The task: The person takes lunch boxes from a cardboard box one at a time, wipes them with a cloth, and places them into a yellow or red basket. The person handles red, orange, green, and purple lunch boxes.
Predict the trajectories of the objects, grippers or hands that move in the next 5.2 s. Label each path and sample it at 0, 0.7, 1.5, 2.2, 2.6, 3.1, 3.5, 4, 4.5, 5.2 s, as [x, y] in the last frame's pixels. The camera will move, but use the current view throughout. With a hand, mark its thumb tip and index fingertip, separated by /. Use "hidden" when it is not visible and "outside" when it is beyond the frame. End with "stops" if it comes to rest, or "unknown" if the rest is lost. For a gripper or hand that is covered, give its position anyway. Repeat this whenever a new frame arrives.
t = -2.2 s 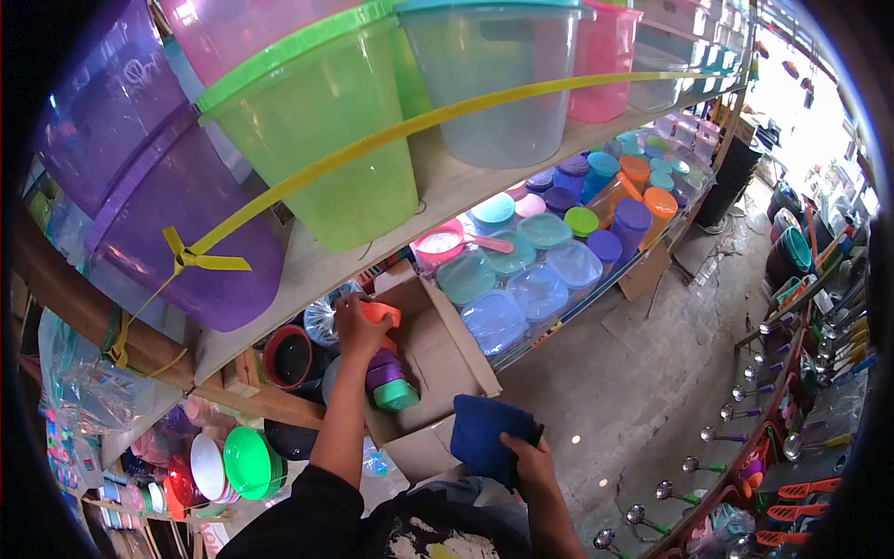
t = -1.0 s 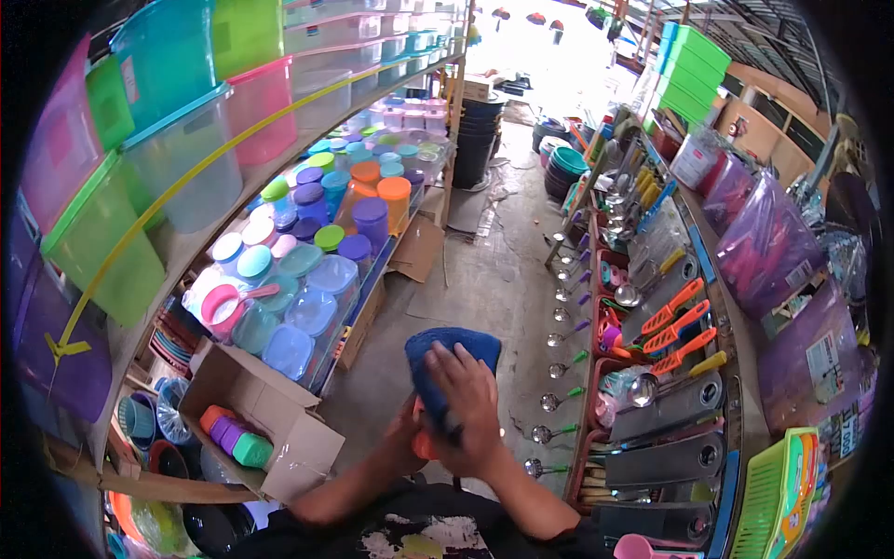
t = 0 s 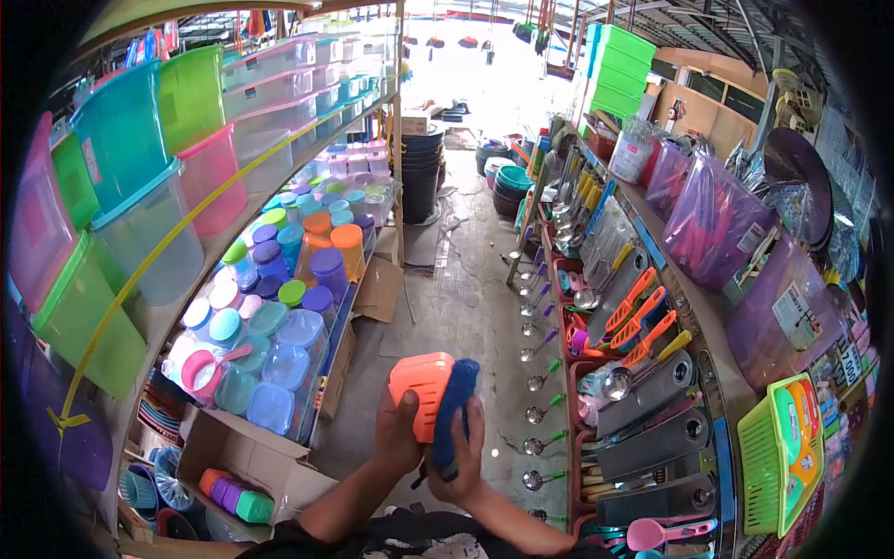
dark blue cloth: [454, 408] [475, 434] [461, 441] [589, 485] [660, 514] hidden hidden hidden hidden [683, 462]
orange lunch box: [420, 393] [439, 420] [438, 403] [566, 441] [656, 456] hidden hidden hidden hidden hidden
left hand: [412, 395]/[428, 375] [414, 397]/[463, 397] [429, 410]/[459, 389] [572, 436]/[576, 405] [645, 444]/[659, 421] [743, 525]/[785, 497] unknown
right hand: [434, 445]/[456, 408] [440, 473]/[467, 445] [444, 504]/[442, 455] [556, 487]/[609, 441] [631, 501]/[695, 468] unknown

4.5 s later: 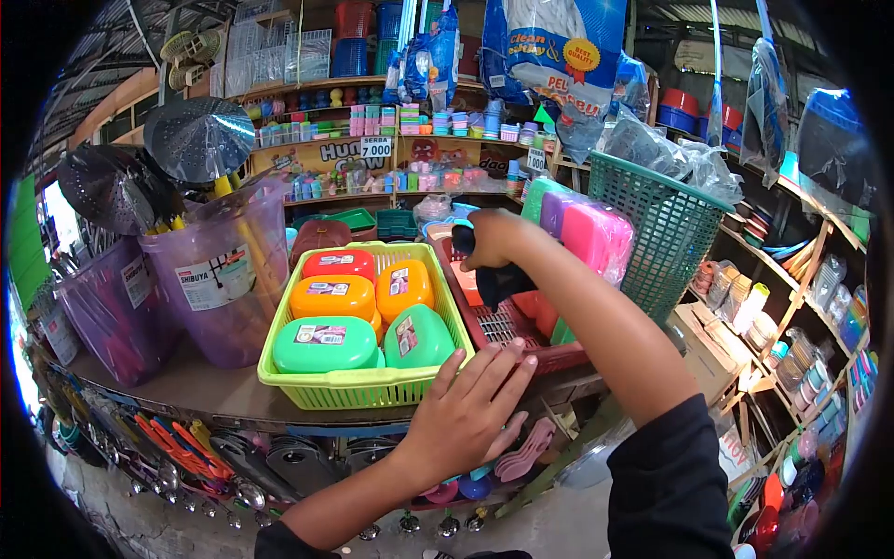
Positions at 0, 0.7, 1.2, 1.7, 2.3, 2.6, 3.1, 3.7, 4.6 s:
dark blue cloth: [496, 277] [314, 536] outside hidden hidden hidden hidden hidden outside
left hand: [517, 418]/[530, 363] outside/[291, 538] outside unknown
right hand: [466, 275]/[480, 235] [318, 546]/[279, 497] outside unknown

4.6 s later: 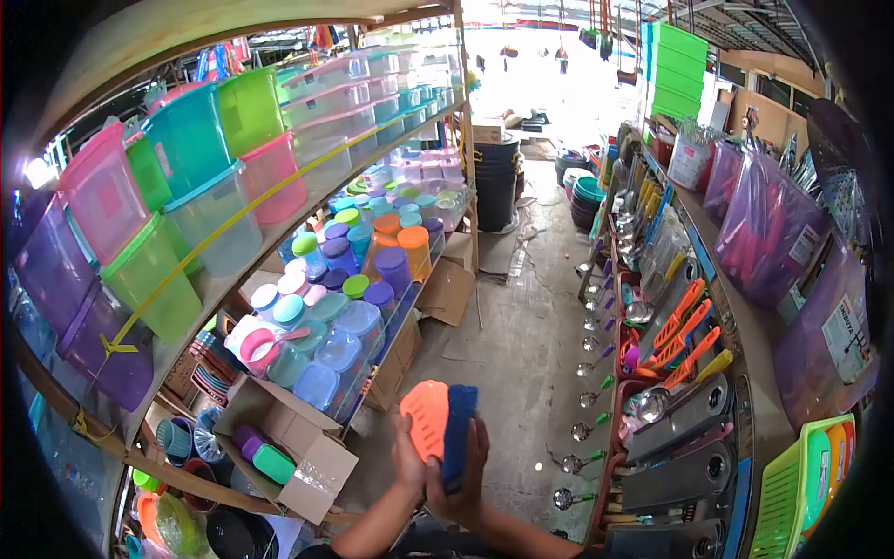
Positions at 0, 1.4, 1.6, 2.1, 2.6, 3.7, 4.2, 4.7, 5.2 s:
dark blue cloth: [460, 430] [518, 476] [553, 527] hidden hidden hidden outside [572, 510] [426, 450]
orange lunch box: [426, 418] [525, 431] [572, 478] hidden hidden hidden hidden hidden hidden
left hand: [402, 413]/[412, 396] [494, 413]/[538, 431] [544, 452]/[588, 473] unknown
right hand: [433, 461]/[467, 424] [487, 475]/[553, 437] [520, 513]/[602, 490] unknown

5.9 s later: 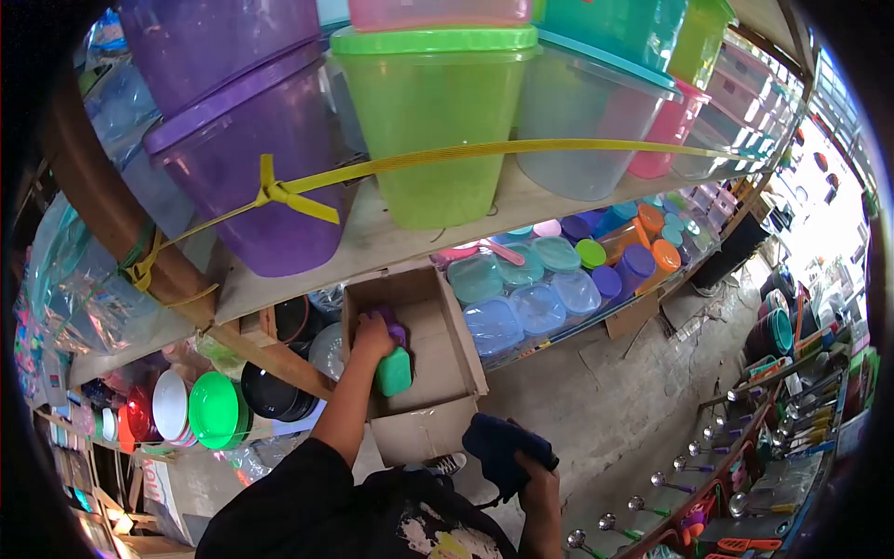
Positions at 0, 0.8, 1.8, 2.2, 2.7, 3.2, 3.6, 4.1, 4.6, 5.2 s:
dark blue cloth: [506, 451] [623, 483] [591, 535] [635, 511] [622, 543] [642, 551] [626, 554] [643, 544] outside outside
purple lunch box: [393, 335] [592, 452] [640, 473] [631, 496] [620, 522] [611, 517] [631, 496] [608, 522] [641, 513] outside
left hand: [394, 339]/[374, 316] [568, 468]/[594, 414] [631, 490]/[651, 445] [579, 517]/[619, 493] [598, 550]/[632, 506] [598, 542]/[629, 491] [617, 512]/[625, 482] [618, 521]/[629, 517] [650, 495]/[651, 511] outside
right hand: [518, 458]/[513, 431] [608, 494]/[656, 464] [601, 552]/[604, 523] [565, 546]/[606, 510] [619, 543]/[630, 518] [611, 558]/[661, 542] [595, 553]/[646, 555] outside/[656, 537] outside unknown

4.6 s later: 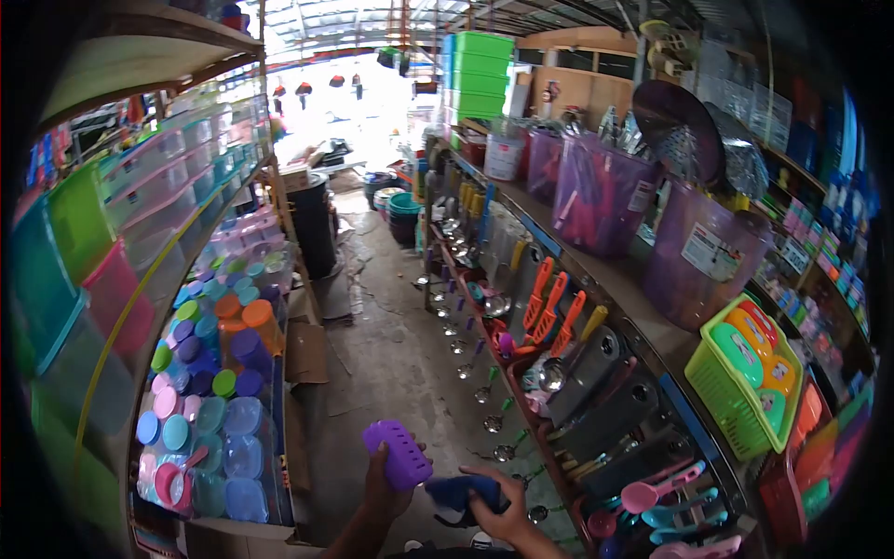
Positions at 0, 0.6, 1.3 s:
dark blue cloth: [464, 496] [600, 546] hidden
purple lunch box: [397, 453] [588, 497] hidden
left hand: [377, 444]/[408, 438] [562, 491]/[571, 464] [788, 498]/[803, 451]
right hand: [466, 496]/[465, 467] [580, 541]/[624, 512] unknown

